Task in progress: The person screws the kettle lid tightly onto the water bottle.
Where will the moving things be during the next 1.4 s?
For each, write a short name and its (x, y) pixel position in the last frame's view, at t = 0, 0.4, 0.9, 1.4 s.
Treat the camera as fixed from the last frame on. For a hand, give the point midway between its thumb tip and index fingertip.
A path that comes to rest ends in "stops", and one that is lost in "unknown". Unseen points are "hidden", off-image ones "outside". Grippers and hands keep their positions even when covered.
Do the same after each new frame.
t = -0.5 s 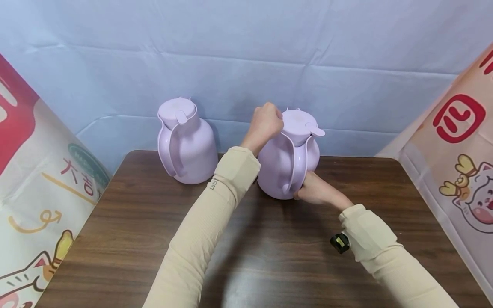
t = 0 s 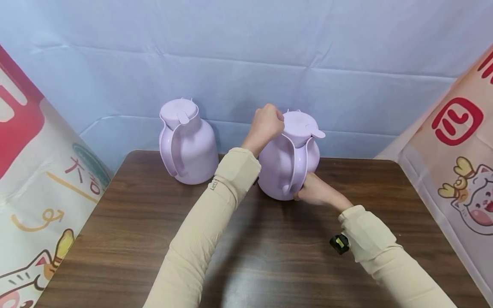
left hand: (286, 122) (286, 122) (281, 129) (274, 138)

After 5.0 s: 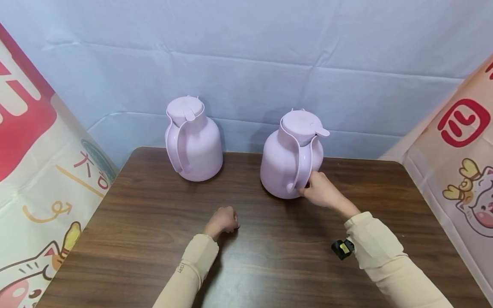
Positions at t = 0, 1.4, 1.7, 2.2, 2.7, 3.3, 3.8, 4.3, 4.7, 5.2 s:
lilac thermos kettle with lid: (292, 157) (288, 155) (284, 155) (277, 153) (268, 152) (257, 149) (250, 147) stops
right hand: (307, 188) (303, 186) (298, 186) (289, 182) (279, 181) (269, 179) (264, 177) (259, 176) stops

